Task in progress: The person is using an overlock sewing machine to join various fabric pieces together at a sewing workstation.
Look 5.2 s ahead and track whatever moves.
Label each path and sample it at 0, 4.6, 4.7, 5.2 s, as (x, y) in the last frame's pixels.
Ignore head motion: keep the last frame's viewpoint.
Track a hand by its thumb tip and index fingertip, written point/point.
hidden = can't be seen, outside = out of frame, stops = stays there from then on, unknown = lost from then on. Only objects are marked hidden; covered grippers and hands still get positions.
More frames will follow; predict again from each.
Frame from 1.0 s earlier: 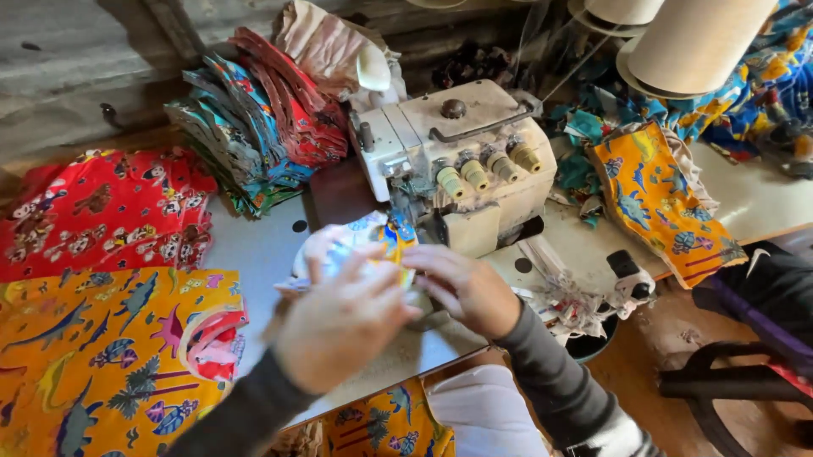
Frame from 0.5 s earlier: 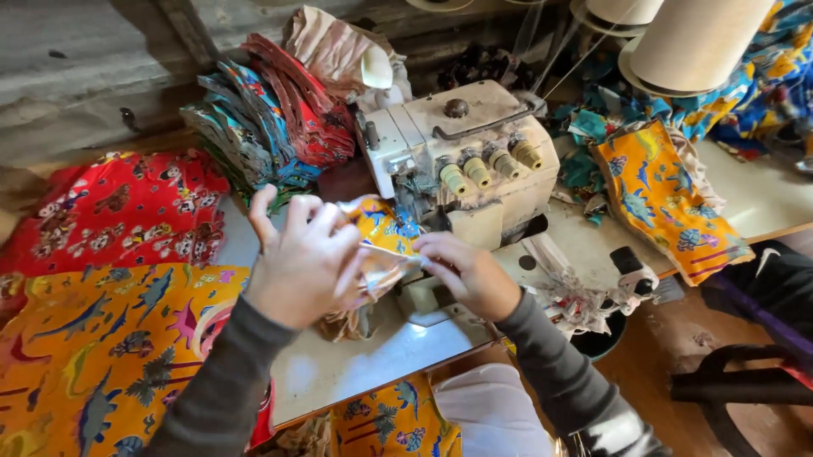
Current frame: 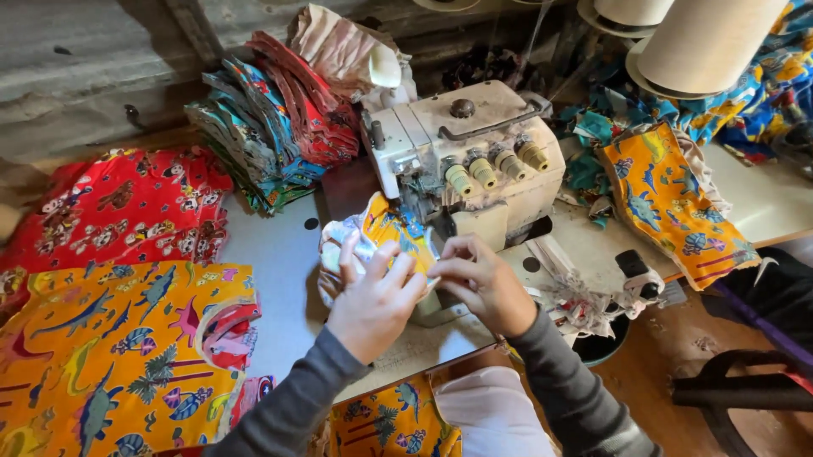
left hand: (421, 281)/(408, 286) (332, 394)/(324, 381) (331, 384)/(325, 374) (303, 371)/(288, 361)
right hand: (437, 281)/(432, 275) (409, 364)/(410, 364) (441, 338)/(438, 336) (444, 341)/(448, 344)

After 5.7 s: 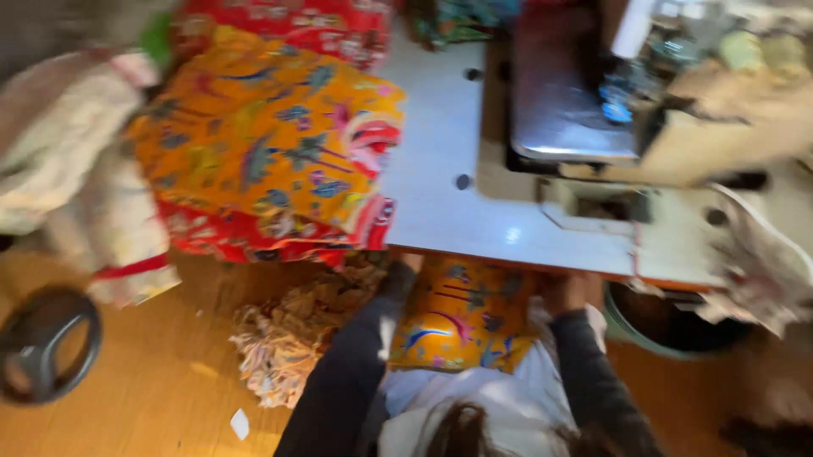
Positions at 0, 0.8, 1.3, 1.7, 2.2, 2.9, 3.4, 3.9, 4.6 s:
orange dinosaur-print shirt panel: (464, 315) (466, 325) (502, 188) (518, 199) (518, 190) stops
orange dinosaur-print panel with neckline: (267, 133) (267, 133) (267, 133) (267, 133) (267, 133) (269, 124) outside (568, 213) (747, 262)
left hand: (413, 252)/(408, 244) (416, 276)/(405, 275) (518, 76)/(532, 52) (583, 151)/(588, 108) (498, 172)/(514, 119) (344, 207)/(343, 210) outside (565, 228)/(564, 193) (588, 251)/(624, 231)
right hand: (541, 273)/(550, 278) (545, 312)/(549, 304) (638, 149)/(651, 141) (585, 205)/(615, 184) (607, 313)/(612, 299) (622, 293)/(620, 294) (735, 255)/(723, 220) outside outside

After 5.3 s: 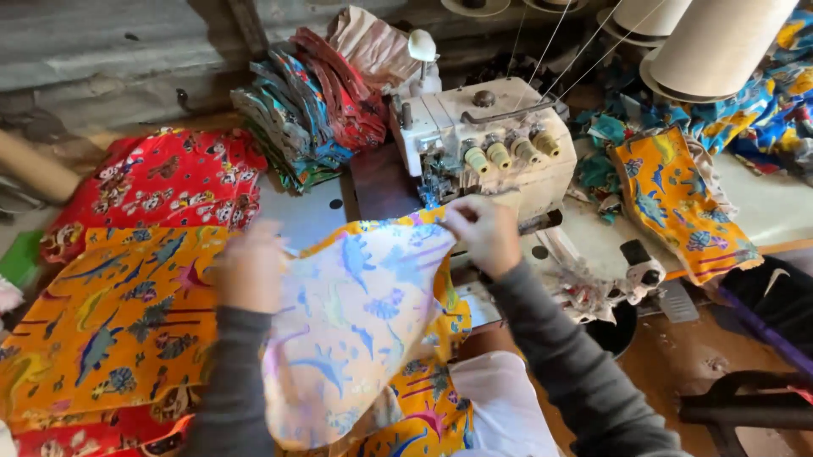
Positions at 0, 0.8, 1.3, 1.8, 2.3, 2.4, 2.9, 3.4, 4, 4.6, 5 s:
orange dinosaur-print shirt panel: (447, 311) (446, 295) (445, 288) (419, 235) (473, 280) (468, 270) (399, 244) (428, 275) (407, 233) (407, 224) (379, 237)
orange dinosaur-print panel with neckline: (356, 317) (402, 289) (392, 287) (379, 284) (479, 273) (472, 258) (386, 256) (410, 280) (394, 250) (395, 230) (373, 231)
left hand: (289, 238)/(284, 227) (421, 201)/(413, 208) (425, 233)/(421, 203) (392, 203)/(367, 176) (480, 283)/(498, 260) (469, 274)/(494, 229) (396, 212)/(391, 189) (422, 255)/(431, 203) (406, 213)/(393, 181) (415, 228)/(400, 193) (360, 222)/(342, 208)
right hand: (448, 212)/(448, 210) (451, 248)/(456, 247) (454, 241)/(457, 246) (447, 231)/(454, 250) (498, 222)/(486, 223) (469, 254)/(479, 207) (465, 263)/(475, 242) (438, 303)/(436, 273) (452, 253)/(453, 257) (446, 234)/(445, 251) (445, 235)/(439, 253)

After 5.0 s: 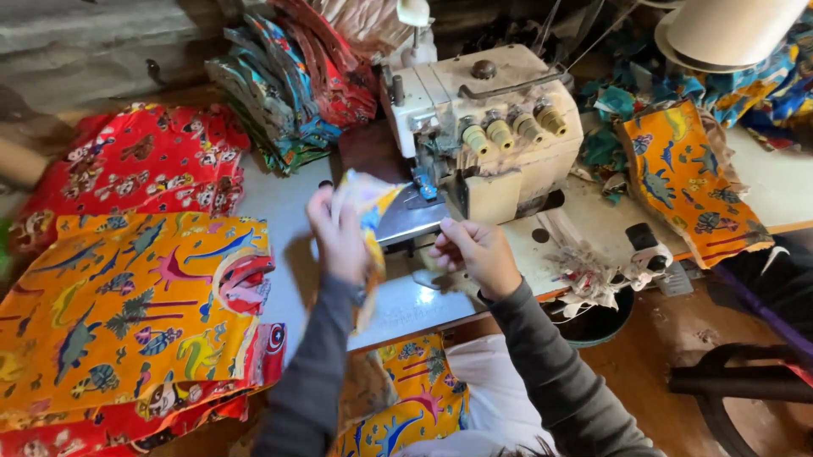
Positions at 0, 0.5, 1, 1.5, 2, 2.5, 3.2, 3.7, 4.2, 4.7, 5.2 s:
orange dinosaur-print shirt panel: (371, 222) (453, 268) (342, 301) (400, 284) (402, 257) (409, 251) (403, 248) (403, 248) (403, 248) (403, 248) (429, 338)
orange dinosaur-print panel with neckline: (365, 216) (441, 265) (335, 288) (382, 279) (388, 263) (392, 262) (375, 255) (375, 255) (375, 255) (375, 255) (368, 306)
small orange dinosaur-print sleeve piece: (689, 184) (689, 184) (689, 184) (689, 184) (689, 184) (689, 184) (670, 151) (767, 175) (527, 306) (416, 311) (417, 273)
left hand: (350, 207)/(330, 191) (407, 341)/(390, 338) (164, 296)/(139, 297) (392, 203)/(402, 182) (294, 206)/(303, 208) (423, 296)/(418, 294) (360, 313)/(351, 300) (405, 297)/(415, 295) (478, 335)/(471, 325) (371, 299)/(375, 290) (425, 209)/(416, 205)
right hand: (441, 223)/(434, 242) (551, 204)/(526, 195) (498, 349)/(484, 371) (498, 365)/(487, 362) (508, 315)/(500, 303) (467, 276)/(470, 277) (665, 174)/(669, 188) outside/(779, 130) (547, 246)/(545, 265) (473, 308)/(469, 331) (446, 282)/(442, 273)

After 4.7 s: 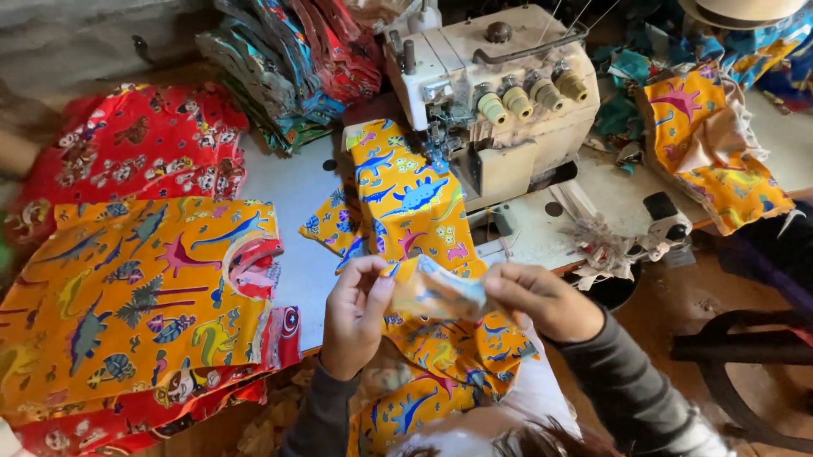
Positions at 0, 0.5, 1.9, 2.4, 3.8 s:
orange dinosaur-print shirt panel: (413, 222) (446, 317) (397, 268) (396, 257) (410, 235)
orange dinosaur-print panel with neckline: (381, 228) (381, 288) (370, 283) (375, 277) (401, 236)
small orange dinosaur-print sleeve piece: (434, 289) (431, 252) (398, 197) (404, 178) (364, 135)
left hand: (388, 279)/(391, 270) (437, 186)/(427, 183) (295, 265)/(290, 273) (371, 214)/(378, 203) (400, 174)/(400, 164)
right hand: (492, 284)/(487, 308) (460, 260)/(455, 252) (455, 246)/(460, 253) (449, 254)/(448, 251) (434, 231)/(424, 213)

